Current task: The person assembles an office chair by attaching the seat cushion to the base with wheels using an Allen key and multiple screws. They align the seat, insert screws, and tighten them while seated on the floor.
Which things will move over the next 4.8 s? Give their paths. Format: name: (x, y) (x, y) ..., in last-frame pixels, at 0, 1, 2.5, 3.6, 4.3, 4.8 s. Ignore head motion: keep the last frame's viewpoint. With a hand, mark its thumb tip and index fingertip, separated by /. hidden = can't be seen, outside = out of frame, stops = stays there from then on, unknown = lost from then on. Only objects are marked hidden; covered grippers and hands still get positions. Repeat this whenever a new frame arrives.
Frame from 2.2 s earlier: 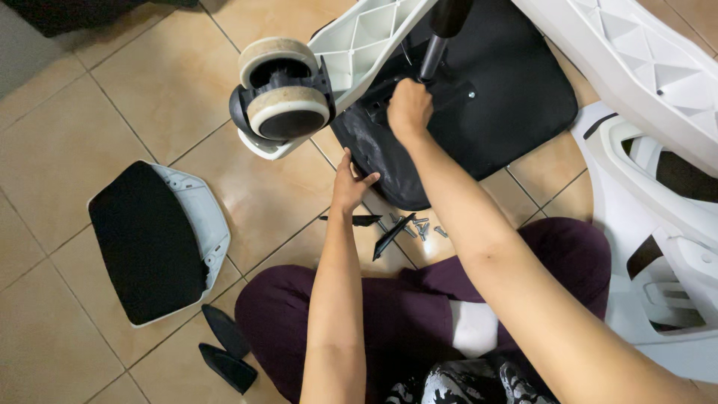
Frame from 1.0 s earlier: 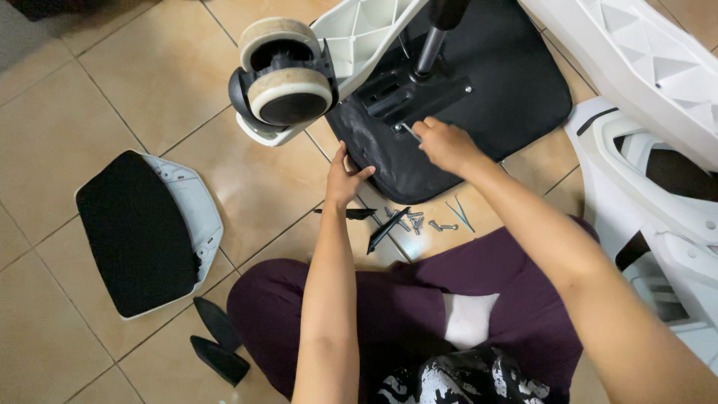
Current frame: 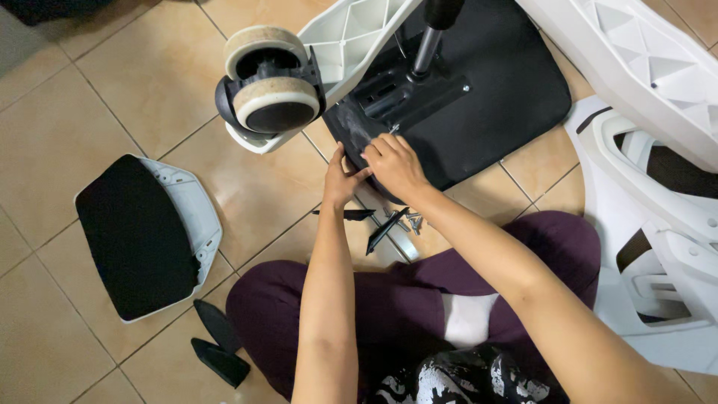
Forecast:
silver Allen key: (393, 131) (408, 115) (407, 136) hidden (406, 143) (412, 142)
left hand: (369, 171)/(339, 144) (371, 169)/(340, 142) (371, 170)/(341, 142) (368, 171)/(339, 144) (389, 158)/(381, 140) (389, 158)/(385, 144)
right hand: (365, 158)/(370, 155) (427, 102)/(435, 102) (410, 148)/(404, 136) (377, 177)/(374, 172) (407, 139)/(413, 138) (406, 137)/(414, 134)

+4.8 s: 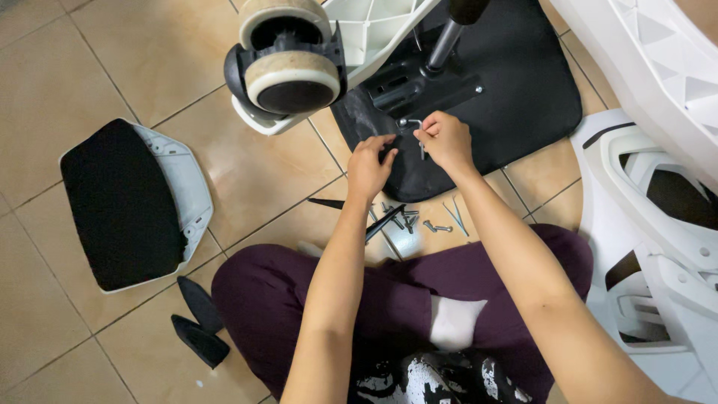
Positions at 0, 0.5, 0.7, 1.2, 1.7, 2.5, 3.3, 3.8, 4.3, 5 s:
silver Allen key: (421, 137) (411, 140) (409, 141) (409, 119) (410, 117) (396, 123) (393, 109) (388, 129) (389, 109) (391, 82)
left hand: (396, 152)/(393, 137) (396, 152)/(392, 139) (395, 152)/(393, 139) (394, 149)/(391, 139) (393, 147)/(390, 138) (395, 140)/(391, 142) (397, 91)/(401, 82) (386, 149)/(372, 144) (399, 138)/(400, 136) (383, 82)/(387, 69)
right hand: (415, 131)/(423, 129) (403, 133)/(410, 130) (404, 129)/(408, 128) (418, 123)/(418, 120) (414, 111)/(425, 119) (421, 153)/(421, 134) (415, 171)/(419, 144) (411, 172)/(417, 145) (412, 170)/(416, 144) (429, 146)/(436, 133)

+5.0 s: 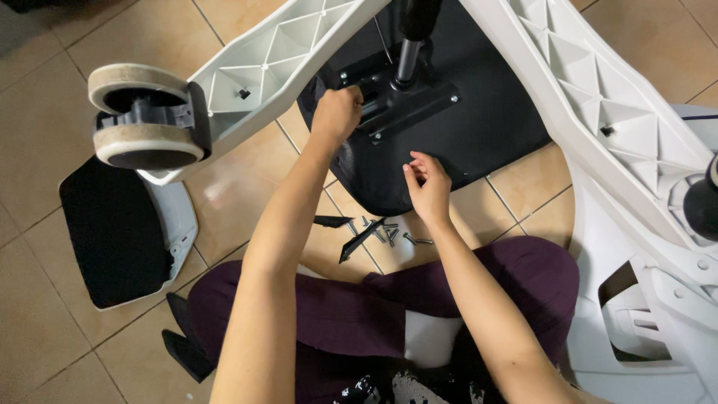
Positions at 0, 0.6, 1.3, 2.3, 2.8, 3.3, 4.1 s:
silver Allen key: (366, 104) (340, 184) (397, 236) (477, 153) (435, 200) (422, 124) (414, 125)
black chair seat cushion: (426, 97) (426, 97) (426, 97) (404, 90) (393, 109) (400, 103) (400, 103)
white wheeled chair base: (421, 9) (421, 9) (421, 9) outside (390, 25) (397, 35) outside
silver screw: (377, 136) (373, 139) (402, 240) hidden hidden hidden hidden
left hand: (357, 105)/(360, 92) (349, 188)/(344, 180) (398, 239)/(387, 207) (345, 197)/(337, 153) (437, 231)/(328, 162) (293, 172)/(216, 138) (401, 148)/(396, 111)
right hand: (406, 166)/(412, 153) (369, 134)/(374, 132) (409, 243)/(401, 229) (499, 157)/(492, 159) (449, 205)/(451, 200) (438, 137)/(436, 139) (426, 137)/(427, 138)

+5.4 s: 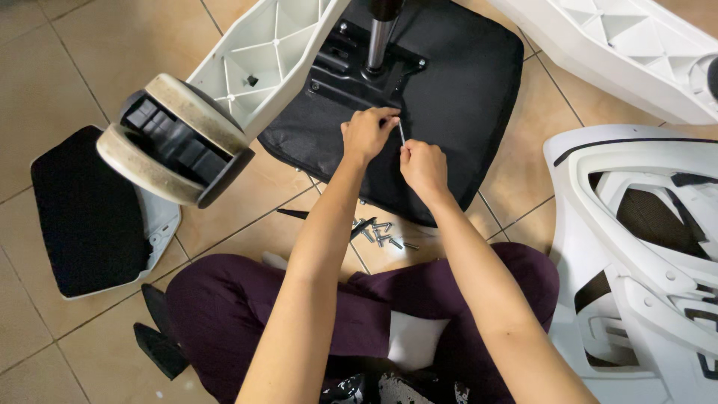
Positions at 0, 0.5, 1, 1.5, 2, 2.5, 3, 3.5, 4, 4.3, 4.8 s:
silver Allen key: (402, 131) (402, 136) (398, 123) (394, 110) (405, 128) (395, 131) (385, 133) (384, 132) (382, 131) (400, 139) (376, 98)
silver screw: (396, 121) (397, 116) (399, 110) (400, 105) (413, 112) (414, 113) (415, 115) (413, 116) (411, 117) (396, 126) (387, 126)
left hand: (396, 120)/(396, 117) (399, 140)/(400, 122) (412, 117)/(400, 119) (390, 106)/(392, 94) (406, 159)/(415, 148) (412, 97)/(418, 93) (374, 153)/(369, 145) (416, 114)/(415, 110) (366, 151)/(371, 139) (362, 178)/(359, 148) (352, 178)/(341, 143)
right hand: (402, 146)/(403, 150) (401, 150)/(406, 141) (424, 114)/(425, 114) (409, 146)/(417, 125) (414, 150)/(420, 127) (416, 148)/(442, 115) (416, 149)/(436, 117) (423, 154)/(445, 116) (423, 151)/(433, 122) (394, 163)/(400, 159) (381, 105)/(386, 105)

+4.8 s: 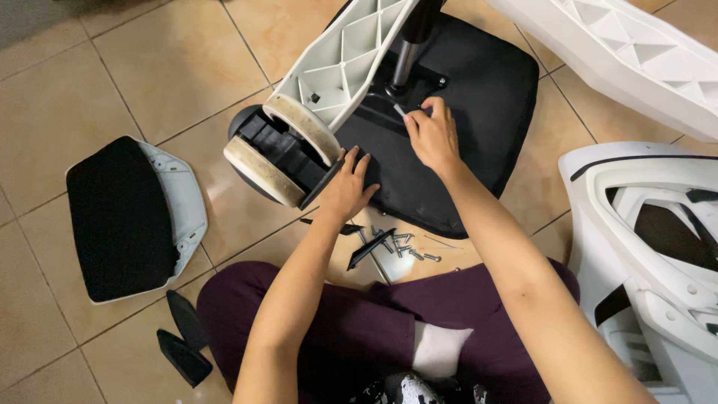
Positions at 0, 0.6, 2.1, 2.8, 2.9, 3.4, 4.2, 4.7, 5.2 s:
silver Allen key: (401, 111) (420, 115) (417, 164) (411, 115) (411, 116) (416, 154) (423, 144) (369, 153) (370, 155)
left hand: (376, 187)/(366, 153) (376, 186)/(365, 154) (377, 186)/(367, 155) (378, 186)/(367, 156) (378, 185)/(367, 155) (380, 184)/(369, 153) (437, 152)/(438, 154) (383, 160)/(383, 160) (384, 164)/(384, 163)
right hand: (406, 118)/(410, 118) (420, 118)/(423, 115) (404, 149)/(413, 159) (414, 142)/(420, 126) (409, 142)/(421, 130) (417, 140)/(412, 135) (424, 136)/(414, 129) (411, 132)/(421, 131) (417, 141)/(403, 132)

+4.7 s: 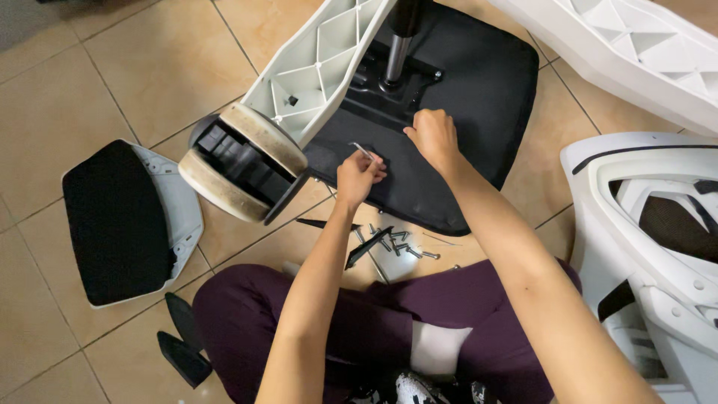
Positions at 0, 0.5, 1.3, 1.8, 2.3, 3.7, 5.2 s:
silver Allen key: (363, 151) (365, 154) (363, 153) (375, 189) (356, 130) (398, 178) (412, 124)
black chair seat cushion: (412, 116) (412, 116) (412, 116) (409, 111) (413, 76) (378, 127) (383, 116)
white wheeled chair base: (408, 11) (408, 11) (408, 11) outside outside (410, 2) (403, 20)
silver screw: hidden (413, 133) (394, 216) hidden hidden hidden hidden
left hand: (378, 159)/(379, 159) (379, 163)/(380, 162) (379, 166)/(379, 167) (413, 190)/(386, 196) (394, 147)/(353, 145) (386, 181)/(388, 187) (406, 157)/(397, 132)
right hand: (407, 130)/(417, 129) (412, 140)/(398, 130) (391, 221)/(393, 213) (465, 149)/(490, 119) (449, 154)/(463, 130) (424, 217)/(456, 206) (415, 126)/(417, 124)

